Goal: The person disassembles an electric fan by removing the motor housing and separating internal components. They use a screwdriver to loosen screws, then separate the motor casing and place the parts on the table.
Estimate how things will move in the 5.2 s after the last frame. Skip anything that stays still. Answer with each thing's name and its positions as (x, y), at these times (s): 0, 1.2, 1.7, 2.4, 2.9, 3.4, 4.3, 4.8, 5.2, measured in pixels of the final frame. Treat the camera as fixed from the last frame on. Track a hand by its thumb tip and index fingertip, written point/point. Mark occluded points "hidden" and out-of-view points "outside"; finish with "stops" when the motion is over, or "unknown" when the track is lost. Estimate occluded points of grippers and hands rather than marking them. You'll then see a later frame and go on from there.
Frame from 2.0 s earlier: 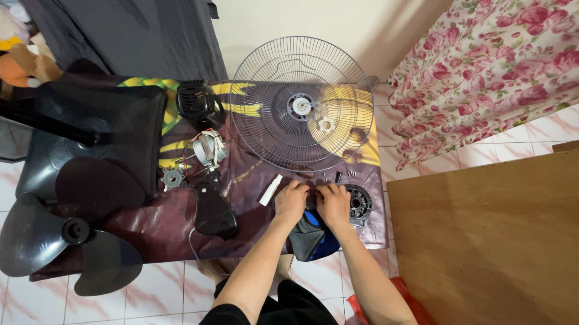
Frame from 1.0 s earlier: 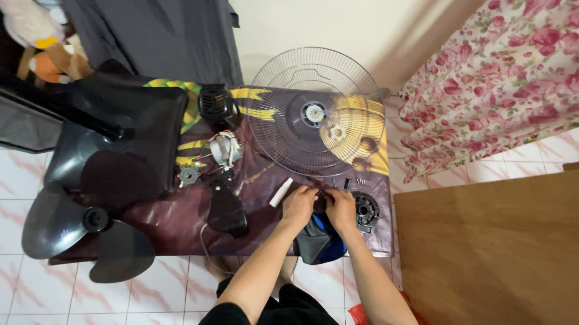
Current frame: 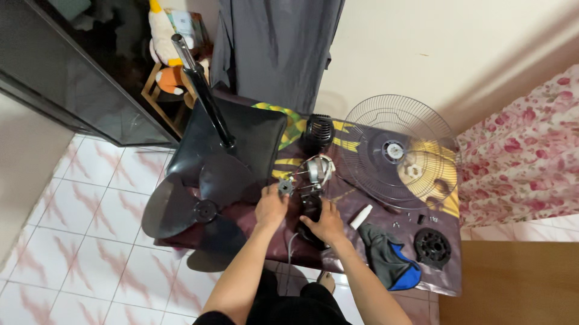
grey and white fan gearbox: (286, 186) (293, 185) (300, 192) (302, 181) (294, 177) (293, 172) (294, 167) (295, 168) (290, 173)
long screwdriver with dark brown handle: hidden hidden (368, 197) (370, 196) (362, 203) (339, 215) (335, 212) (335, 211) (330, 210)
left hand: (286, 196)/(276, 185) (292, 180)/(289, 176) (298, 179)/(301, 183) (300, 172)/(305, 174) (289, 166)/(292, 166) (288, 161)/(294, 164) (288, 158)/(293, 158) (291, 160)/(284, 162) (287, 162)/(279, 167)
right hand: (303, 219)/(324, 197) (311, 203)/(323, 190) (359, 207)/(360, 203) (379, 213)/(381, 207) (366, 218)/(376, 210) (344, 224)/(348, 216) (338, 219)/(343, 212) (338, 216)/(339, 218) (331, 222)/(336, 213)

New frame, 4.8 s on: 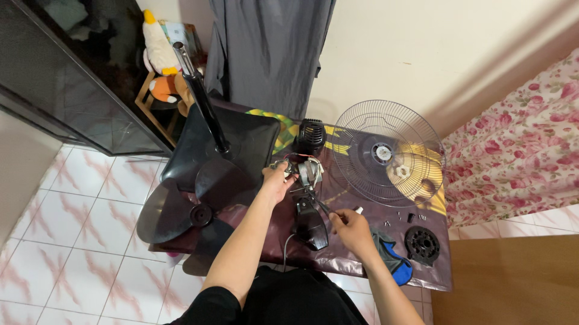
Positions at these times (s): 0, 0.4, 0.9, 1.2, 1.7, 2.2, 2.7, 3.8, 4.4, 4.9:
grey and white fan gearbox: (289, 172) (284, 176) (283, 178) (282, 178) (282, 179) (281, 182) (279, 182) (278, 181) (281, 183) (282, 184)
long screwdriver with dark brown handle: (327, 210) (323, 208) (326, 208) (325, 208) (327, 209) (326, 213) (326, 210) (355, 214) hidden hidden
left hand: (285, 163)/(278, 165) (282, 165)/(274, 171) (282, 165)/(283, 167) (280, 166)/(280, 169) (280, 168)/(275, 172) (279, 170)/(279, 173) (276, 170)/(277, 173) (274, 169)/(277, 173) (280, 171)/(281, 175) (280, 172)/(274, 179)
right hand: (331, 214)/(332, 218) (324, 220)/(329, 211) (334, 216)/(338, 214) (332, 215)/(339, 215) (331, 224)/(337, 207) (335, 224)/(337, 219) (329, 227)/(335, 211) (355, 228)/(361, 223) (320, 203)/(325, 198) (300, 177)/(296, 178)

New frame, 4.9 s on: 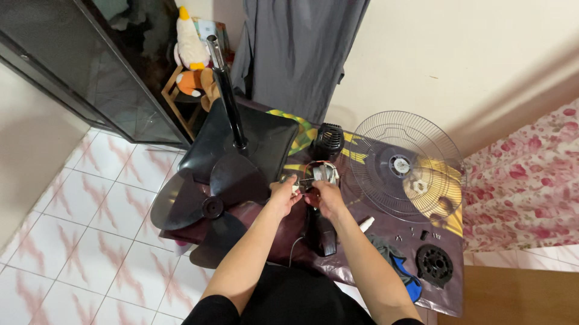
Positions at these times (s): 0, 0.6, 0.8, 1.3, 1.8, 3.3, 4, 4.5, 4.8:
grey and white fan gearbox: (296, 188) (283, 190) (303, 190) (311, 193) (300, 200) (362, 232) (366, 228) (365, 226) (356, 225)
left hand: (295, 176)/(288, 182) (294, 191)/(281, 188) (307, 199)/(303, 179) (314, 201)/(315, 176) (307, 207)/(300, 198) (369, 230)/(365, 226) (370, 231)/(368, 221) (372, 239)/(375, 215) (356, 242)/(364, 211)
right hand: (315, 182)/(311, 184) (329, 181)/(322, 178) (327, 181)/(322, 179) (326, 179)/(322, 179) (324, 200)/(321, 193) (420, 232)/(419, 229) (425, 235)/(426, 232) (369, 244)/(373, 230) (367, 236)/(364, 234)

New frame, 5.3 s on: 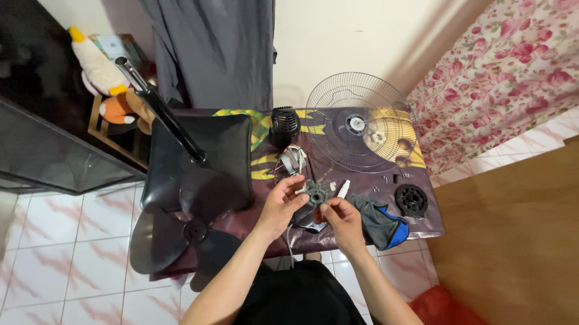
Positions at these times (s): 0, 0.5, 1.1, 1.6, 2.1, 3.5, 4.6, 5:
grey and white fan gearbox: (315, 196) (322, 201) (354, 188) (293, 192) (299, 194) (348, 209) stops
long screwdriver with dark brown handle: (312, 176) hidden hidden (319, 196) (328, 189) (355, 203) stops
left hand: (305, 196)/(304, 178) (311, 191)/(315, 185) (347, 185)/(346, 167) (309, 197)/(294, 183) (311, 198)/(303, 191) (347, 200)/(347, 195) stops
right hand: (325, 207)/(324, 207) (317, 214)/(324, 190) (372, 195)/(346, 177) (324, 206)/(330, 208) (334, 199)/(342, 195) (388, 181)/(391, 183) (389, 182)/(393, 183) (368, 184)/(368, 185)

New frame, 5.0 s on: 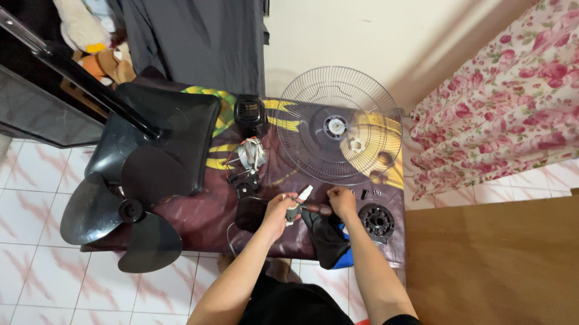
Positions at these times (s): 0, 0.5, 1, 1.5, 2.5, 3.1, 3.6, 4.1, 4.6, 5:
grey and white fan gearbox: (292, 211) (281, 200) (269, 194) (285, 177) (301, 179) (291, 198) (292, 203) (288, 201) (284, 198) (279, 195)
long screwdriver with dark brown handle: (302, 207) (295, 195) (324, 187) (370, 192) (379, 188) (362, 197) (359, 183) (353, 179) stops
left hand: (292, 202)/(296, 196) (281, 190)/(284, 183) (272, 186)/(274, 166) (294, 188)/(288, 165) (307, 188)/(305, 163) (297, 208)/(295, 185) (297, 213)/(295, 190) (293, 209)/(292, 188) (291, 210)/(283, 186) (288, 206)/(281, 183)
right hand: (328, 191)/(330, 191) (325, 186)/(326, 188) (342, 194)/(347, 183) (399, 199)/(406, 190) (404, 194)/(430, 178) (382, 195)/(392, 181) (388, 176)/(402, 163) (388, 171)/(394, 159) (383, 174)/(394, 161) (383, 177)/(392, 164)

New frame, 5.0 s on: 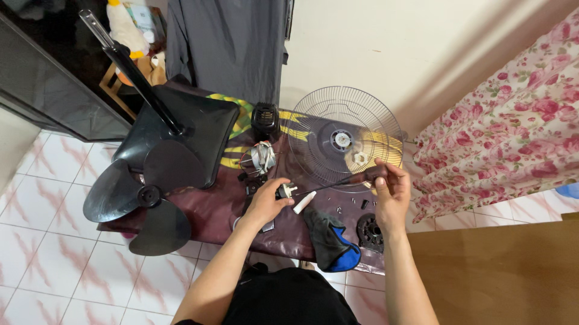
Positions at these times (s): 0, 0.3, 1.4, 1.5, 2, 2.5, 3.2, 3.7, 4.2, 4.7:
long screwdriver with dark brown handle: (350, 180) (350, 180) (354, 184) (354, 188) stops
right hand: (379, 180)/(387, 169) (378, 183)/(388, 170) (385, 186)/(394, 179) (383, 184)/(395, 183) (387, 194)/(399, 189) (386, 193)/(400, 184) (387, 190)/(400, 185) (387, 191)/(400, 186) (385, 190)/(399, 187) (391, 191)/(400, 188)

